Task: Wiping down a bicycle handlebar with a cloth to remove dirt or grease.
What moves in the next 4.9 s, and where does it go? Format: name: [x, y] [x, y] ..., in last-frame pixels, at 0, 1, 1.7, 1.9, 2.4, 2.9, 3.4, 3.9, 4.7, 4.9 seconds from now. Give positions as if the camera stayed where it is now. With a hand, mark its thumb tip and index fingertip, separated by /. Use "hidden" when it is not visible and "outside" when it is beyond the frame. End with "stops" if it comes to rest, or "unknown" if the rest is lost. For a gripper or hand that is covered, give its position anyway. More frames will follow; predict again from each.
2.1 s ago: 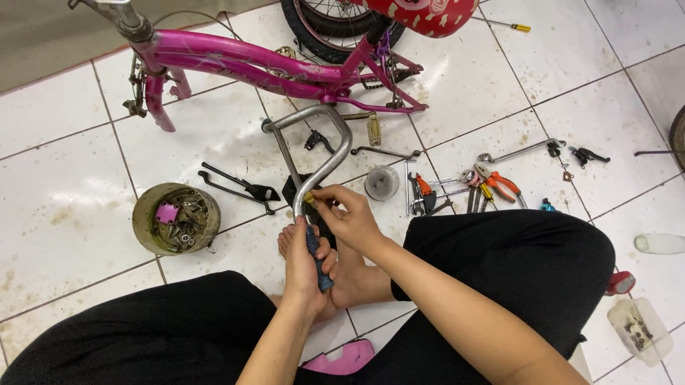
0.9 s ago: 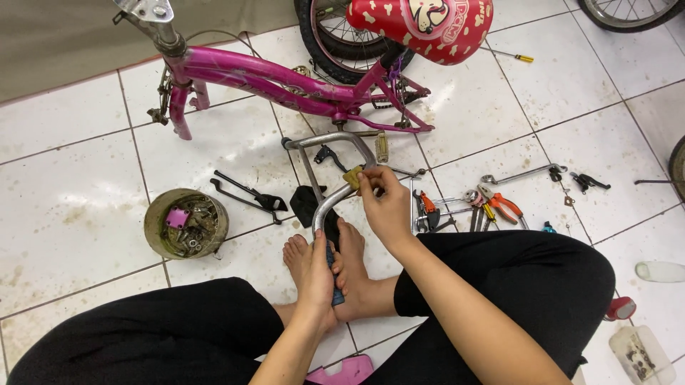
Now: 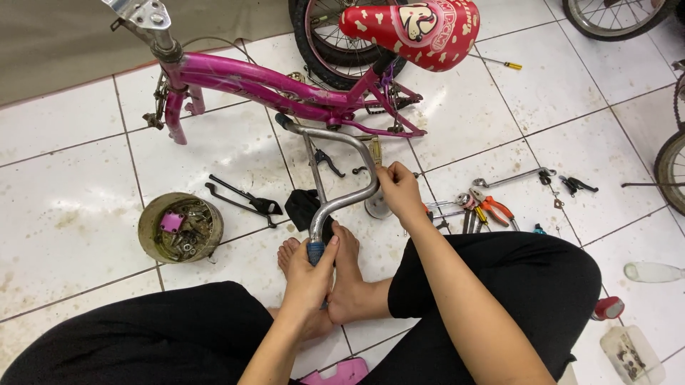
silver handlebar with blue grips: [370, 166] [349, 193] [341, 227] [339, 245] [339, 267] [339, 273] stops
small yellow cloth: [383, 174] [365, 190] [302, 245] [309, 233] [325, 221] [316, 241] [317, 238] [313, 237] [314, 242] [320, 227]
left hand: [334, 241]/[330, 257] [312, 228]/[300, 232] [313, 263]/[279, 222] [322, 272]/[287, 222] [317, 293]/[296, 232] [316, 294]/[293, 247] [314, 293]/[292, 249] [312, 291]/[295, 258] [305, 260]/[297, 254] [306, 260]/[297, 256]
right hand: [378, 168]/[383, 183] [353, 190]/[351, 180] [307, 251]/[302, 242] [313, 240]/[309, 232] [331, 228]/[325, 221] [320, 245]/[314, 240] [322, 243]/[314, 234] [314, 240]/[311, 241] [315, 246]/[312, 241] [321, 237]/[318, 232]

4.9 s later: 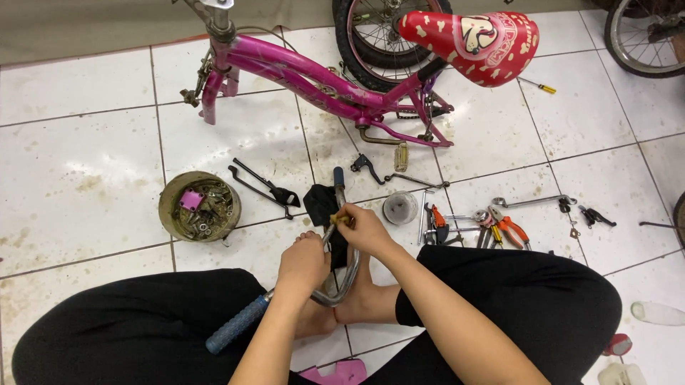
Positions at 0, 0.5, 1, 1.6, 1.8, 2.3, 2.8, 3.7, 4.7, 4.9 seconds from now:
small yellow cloth: [338, 219] [338, 220] [332, 226] [343, 215] [336, 231] [356, 217] [349, 216] hidden hidden hidden
left hand: [323, 250]/[313, 246] [326, 252]/[312, 246] [323, 249]/[312, 234] [328, 253]/[315, 244] [328, 251]/[315, 243] [330, 251]/[315, 244] [332, 250]/[315, 245] [335, 247]/[315, 245] [336, 241]/[318, 241] [326, 239]/[308, 244]
right hand: [339, 229]/[336, 224] [340, 227]/[336, 222] [337, 230]/[334, 225] [345, 224]/[341, 218] [339, 233]/[336, 226] [356, 220]/[351, 216] [354, 222]/[350, 217] [353, 259]/[349, 254] [360, 270]/[356, 268] [358, 285]/[353, 281]

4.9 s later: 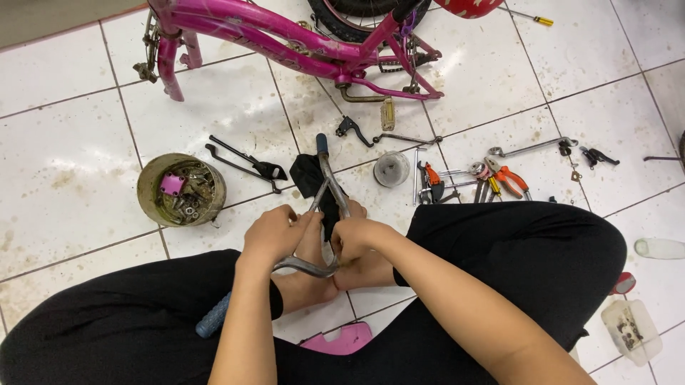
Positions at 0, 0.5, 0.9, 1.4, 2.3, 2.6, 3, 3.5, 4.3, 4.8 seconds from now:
silver handlebar with blue grips: [344, 230] [341, 226] [338, 222] [339, 222] [342, 233] [356, 239] [360, 234] [327, 197] [335, 163] [317, 148]
small yellow cloth: hidden [323, 261] [295, 249] [309, 220] [330, 177] [343, 158] [344, 154] [345, 161] [346, 146] [320, 201]
left hand: [308, 216]/[292, 222] [289, 229]/[282, 254] [286, 214]/[279, 240] [296, 212]/[282, 233] [312, 227]/[303, 215] [314, 229]/[315, 216] [316, 227]/[318, 212] [301, 203]/[299, 185] [300, 186]/[290, 167] [278, 179]/[264, 163]
right hand: [347, 258]/[343, 255] [323, 271]/[318, 268] [301, 251]/[292, 241] [299, 252]/[294, 249] [336, 184]/[331, 182] [353, 163]/[347, 157] [353, 157]/[342, 155] [348, 171]/[342, 169] [343, 155]/[349, 146] [317, 211]/[316, 201]

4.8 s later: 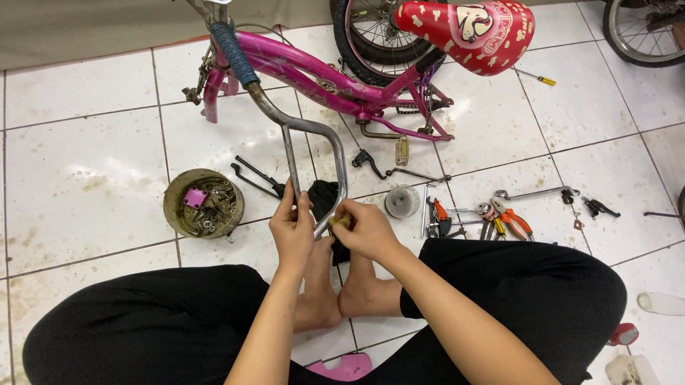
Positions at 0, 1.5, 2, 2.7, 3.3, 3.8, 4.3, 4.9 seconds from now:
silver handlebar with blue grips: [341, 171] [362, 182] [358, 180] [359, 179] [375, 194] [390, 207] [385, 203] [390, 206]
small yellow cloth: [339, 221] [304, 266] [304, 261] [355, 191] [372, 185] [367, 165] [380, 158] [374, 162]
left hand: [303, 198]/[291, 182] [307, 188]/[320, 195] [302, 186]/[316, 192] [297, 188]/[313, 194] [315, 193]/[331, 200] [336, 206]/[349, 212] [328, 202]/[340, 209] [337, 207]/[349, 213]
right hand: [336, 231]/[335, 221] [308, 276]/[317, 269] [311, 273]/[312, 266] [359, 204]/[359, 199] [380, 189]/[382, 182] [372, 171]/[365, 158] [385, 171]/[381, 151] [375, 168]/[373, 158]

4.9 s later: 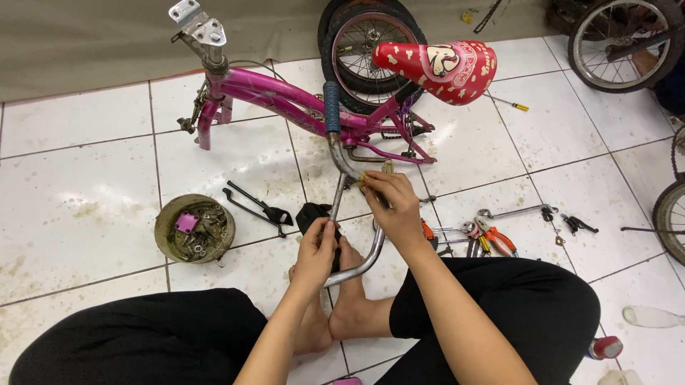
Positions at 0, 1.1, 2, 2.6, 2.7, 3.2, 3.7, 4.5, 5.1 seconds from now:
silver handlebar with blue grips: [380, 222] [367, 216] [370, 218] [362, 210] [365, 211] [376, 217] stops
small yellow cloth: [363, 181] [364, 184] [362, 178] [364, 179] [363, 178] [360, 173] [357, 170] [361, 163] [364, 171]
left hand: [330, 224]/[341, 230] [314, 221]/[326, 226] [319, 223]/[331, 229] [309, 217]/[322, 220] [311, 218]/[325, 222] [328, 226]/[339, 229] [334, 226]/[342, 225] stops
right hand: [364, 186]/[361, 177] [364, 188]/[363, 176] [362, 184]/[358, 174] [364, 184]/[364, 174] [365, 184]/[363, 173] [362, 182]/[359, 171] [357, 180]/[355, 171] [365, 179]/[357, 163] [367, 188]/[363, 159]

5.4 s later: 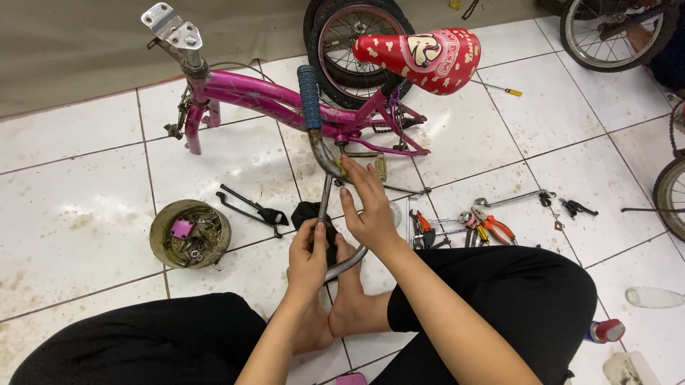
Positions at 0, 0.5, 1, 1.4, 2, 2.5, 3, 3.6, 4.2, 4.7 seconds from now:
silver handlebar with blue grips: [367, 214] [364, 214] [349, 206] [350, 212] [360, 209] [360, 209] [360, 212] [358, 211] [357, 210] [347, 204]
small yellow cloth: [341, 164] [348, 171] [341, 168] [326, 163] [327, 165] [333, 164] [352, 169] [349, 169] [348, 168] [340, 165]
left hand: [319, 224]/[330, 225] [315, 224]/[327, 226] [299, 217]/[311, 219] [305, 221]/[317, 221] [313, 224]/[324, 222] [314, 223]/[326, 223] [316, 223]/[327, 226] [309, 222]/[321, 224] [304, 220]/[316, 224] [295, 219]/[308, 222]
right hand: [341, 188]/[342, 159] [347, 186]/[346, 164] [340, 192]/[338, 170] [315, 208]/[323, 167] [310, 218]/[320, 173] [317, 212]/[327, 170] [339, 195]/[350, 164] [340, 187]/[346, 165] [343, 190]/[357, 159] [330, 196]/[350, 158]

